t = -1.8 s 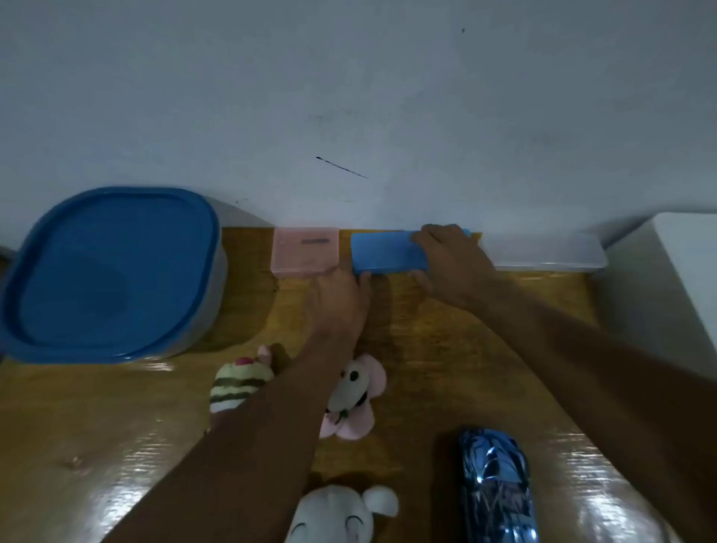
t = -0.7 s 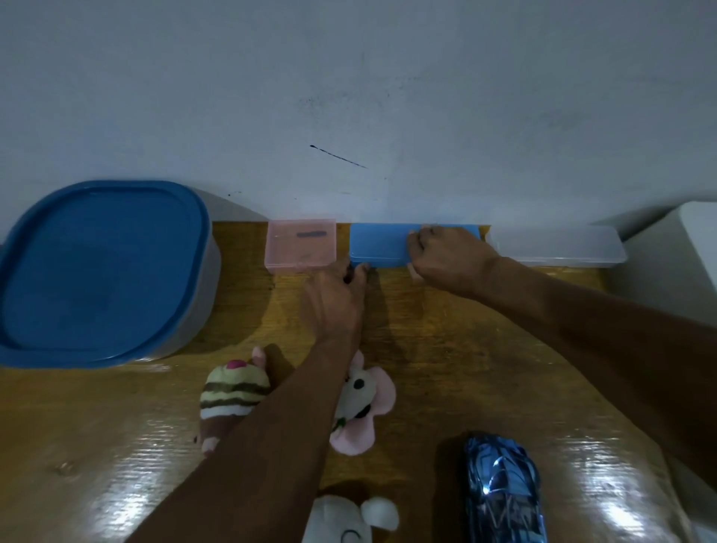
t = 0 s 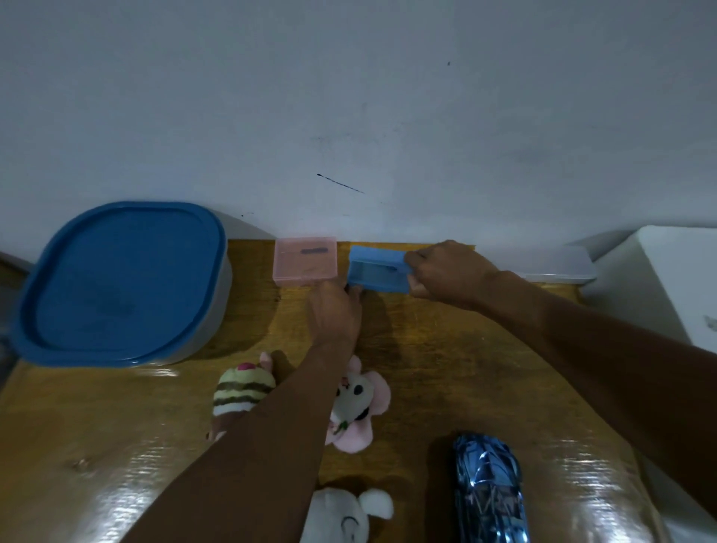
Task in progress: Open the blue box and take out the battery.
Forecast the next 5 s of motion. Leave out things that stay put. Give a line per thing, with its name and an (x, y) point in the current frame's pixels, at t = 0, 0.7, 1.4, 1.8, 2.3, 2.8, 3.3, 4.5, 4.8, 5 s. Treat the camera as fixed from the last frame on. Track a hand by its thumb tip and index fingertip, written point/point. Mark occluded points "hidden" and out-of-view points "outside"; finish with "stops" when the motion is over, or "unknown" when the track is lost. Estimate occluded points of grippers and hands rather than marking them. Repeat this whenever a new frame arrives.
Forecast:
bunch of three batteries: hidden (404, 268) (404, 268) (407, 279) (409, 294) (412, 308) (402, 328) (416, 319) stops
right hand: (410, 275)/(410, 254) (441, 256)/(426, 230) (406, 273)/(410, 264) (395, 281)/(400, 279) (390, 275)/(401, 289) (397, 300)/(410, 301) (392, 324)/(397, 310) (468, 222)/(478, 213) (464, 236)/(463, 236) (466, 277)/(465, 266)

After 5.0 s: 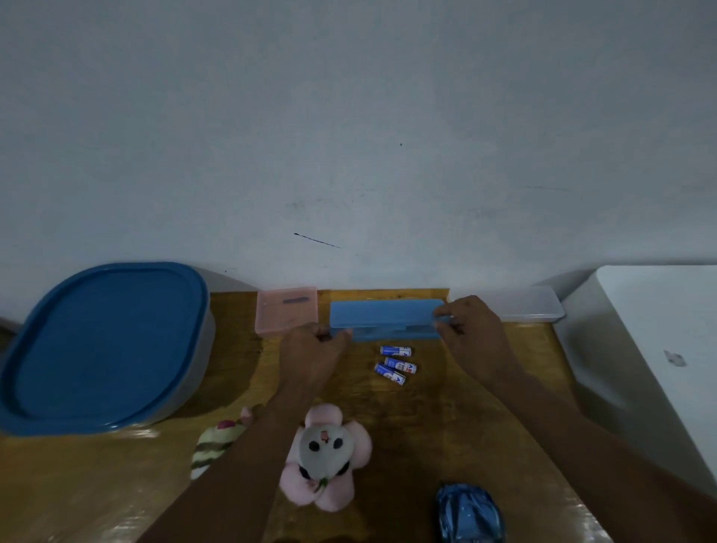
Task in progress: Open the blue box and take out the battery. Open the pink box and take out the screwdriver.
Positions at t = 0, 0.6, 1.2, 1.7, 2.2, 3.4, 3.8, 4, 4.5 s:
small black screwdriver: (295, 300) (295, 300) (295, 300) (295, 300) (295, 300) (295, 300) (295, 300) (295, 300) (290, 319)
left hand: (346, 327)/(337, 332) (342, 316)/(339, 331) (344, 312)/(338, 328) (268, 342)/(261, 339) (265, 332)/(271, 321) (262, 330)/(270, 343) (260, 341)/(267, 358) (261, 341)/(269, 351) (263, 343)/(268, 341)
right hand: (439, 321)/(438, 311) (436, 326)/(430, 321) (438, 329)/(431, 325) (331, 322)/(326, 310) (292, 335)/(297, 321) (283, 297)/(286, 286) (315, 298)/(301, 273) (315, 302)/(300, 273) (294, 319)/(288, 315)

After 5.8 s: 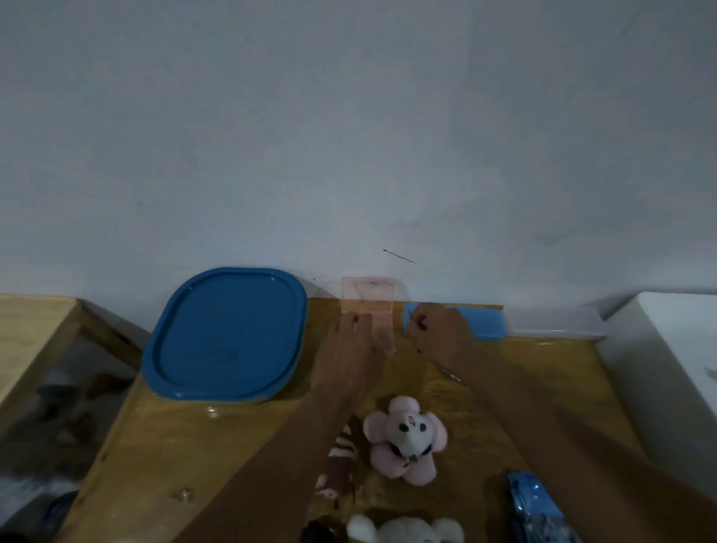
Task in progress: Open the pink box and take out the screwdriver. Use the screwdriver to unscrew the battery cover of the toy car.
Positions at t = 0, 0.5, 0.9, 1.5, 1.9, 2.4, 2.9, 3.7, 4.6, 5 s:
small black screwdriver: (420, 325) (690, 523) outside outside outside outside outside outside hidden hidden
shiny blue toy car: (538, 515) (538, 515) (538, 515) (517, 506) (503, 502) (491, 518) (524, 485) (559, 472) (602, 477) (616, 458)
black battery cover: hidden hidden hidden hidden hidden hidden (579, 535) (617, 520) outside outside
left hand: (379, 337)/(373, 318) (492, 434)/(472, 392) outside/(573, 516) outside/(576, 507) outside/(553, 474) outside/(524, 477) (582, 534)/(555, 469) outside/(605, 437) outside/(656, 439) outside/(678, 421)
right hand: (410, 320)/(414, 330) (538, 404)/(541, 419) outside outside outside outside outside/(711, 490) (705, 457)/(684, 432) outside outside

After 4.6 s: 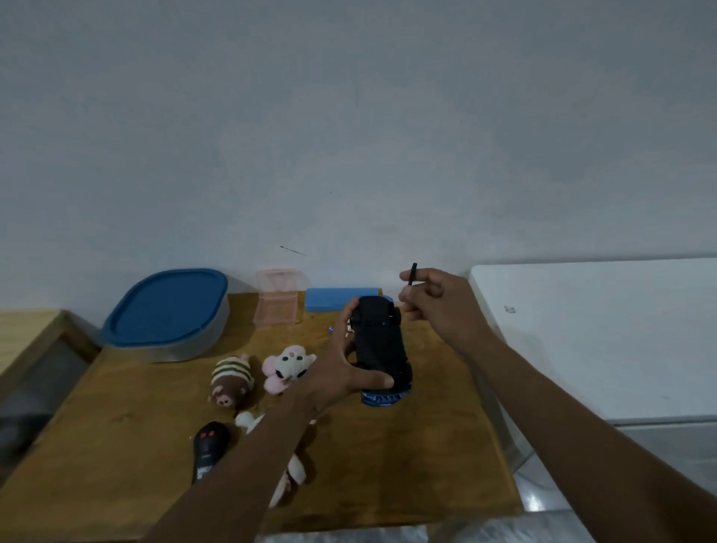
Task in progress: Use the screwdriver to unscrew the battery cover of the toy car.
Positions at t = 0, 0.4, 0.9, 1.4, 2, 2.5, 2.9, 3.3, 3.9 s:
small black screwdriver: (411, 278) (400, 267) (400, 266) (394, 269) (392, 270) (386, 278) (381, 278) (380, 279) (379, 270)
shiny blue toy car: (380, 349) (376, 333) (381, 330) (377, 334) (372, 338) (369, 342) (367, 343) (367, 342) (364, 338)
black battery cover: (380, 345) (377, 328) (382, 324) (378, 328) (374, 331) (370, 336) (368, 337) stops
left hand: (397, 386)/(366, 298) (391, 370)/(364, 281) (395, 365)/(368, 276) (392, 369)/(365, 279) (387, 373)/(361, 279) (382, 376)/(357, 284) (377, 375)/(353, 285) (377, 376)/(355, 288) (376, 372)/(352, 282)
right hand: (408, 288)/(402, 273) (398, 276)/(401, 241) (398, 273)/(402, 248) (393, 278)/(396, 253) (391, 278)/(392, 252) (387, 271)/(389, 262) (377, 273)/(384, 266) (380, 271)/(381, 253) (373, 269)/(379, 246)

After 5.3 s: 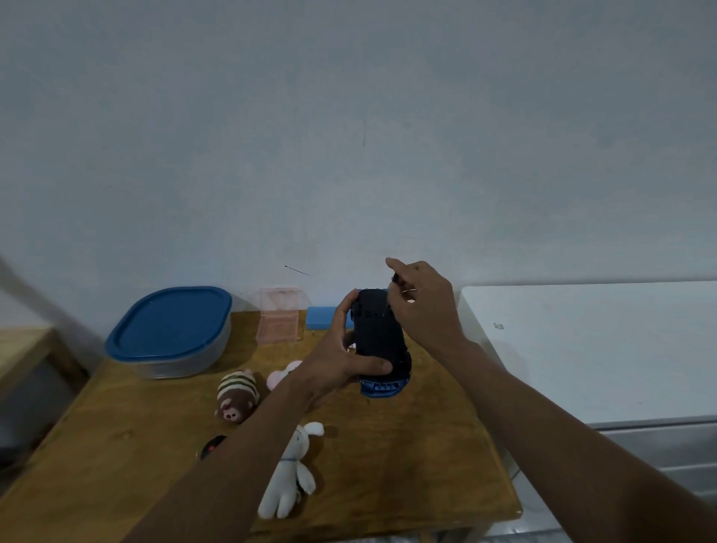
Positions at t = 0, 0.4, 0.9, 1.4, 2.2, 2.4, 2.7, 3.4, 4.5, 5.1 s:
small black screwdriver: (394, 282) (390, 281) (377, 278) (384, 315) (455, 431) (455, 438) (456, 437) (457, 443) (457, 451) (457, 451)
shiny blue toy car: (380, 341) (375, 339) (366, 342) (367, 376) (410, 426) (413, 430) (412, 427) (404, 419) (376, 358) (374, 365)
black battery cover: (380, 337) (374, 335) (362, 336) (361, 370) (412, 418) (416, 422) (415, 418) (407, 412) (375, 348) (374, 351)
left hand: (392, 372)/(366, 293) (387, 370)/(361, 292) (376, 373)/(357, 295) (373, 409)/(364, 330) (425, 460)/(400, 382) (428, 465)/(400, 388) (428, 462)/(398, 384) (417, 456)/(392, 376) (386, 384)/(369, 313) (381, 392)/(368, 321)
right hand: (392, 281)/(389, 255) (390, 278)/(387, 254) (384, 285)/(380, 258) (394, 323)/(392, 302) (459, 441)/(454, 429) (456, 443)/(451, 442) (453, 440)/(453, 439) (455, 438)/(460, 436) (373, 327)/(367, 327) (395, 335)/(370, 329)

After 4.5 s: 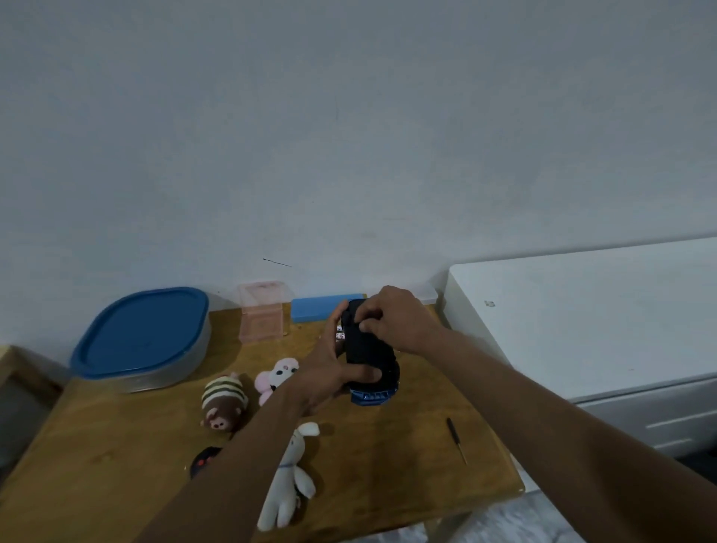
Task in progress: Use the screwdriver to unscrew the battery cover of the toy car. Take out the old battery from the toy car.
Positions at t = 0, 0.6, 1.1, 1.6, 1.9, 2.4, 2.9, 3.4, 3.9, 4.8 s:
shiny blue toy car: (369, 353) (367, 360) (358, 382) (383, 412) (381, 414) (370, 398) (350, 360) (347, 363) (353, 366) (362, 382)
black battery cover: (366, 345) (365, 348) (415, 362) (434, 441) (431, 444) stops
single blue and white battery: hidden hidden (355, 368) (380, 399) (378, 399) (367, 383) (346, 346) (342, 348) (352, 347) hidden
left hand: (381, 380)/(357, 305) (376, 389)/(357, 313) (370, 411)/(342, 337) (397, 444)/(366, 369) (396, 445)/(362, 370) (386, 432)/(351, 354) (366, 387)/(325, 317) (360, 392)/(325, 318) (371, 398)/(335, 319) (369, 412)/(350, 331)
right hand: (362, 320)/(357, 320) (387, 326)/(360, 323) (432, 344)/(409, 344) (446, 423)/(421, 418) (441, 429)/(418, 416) (421, 387)/(413, 391) (365, 334)/(360, 341) (349, 347)/(356, 346) (353, 335)/(363, 328) (370, 366)/(345, 365)

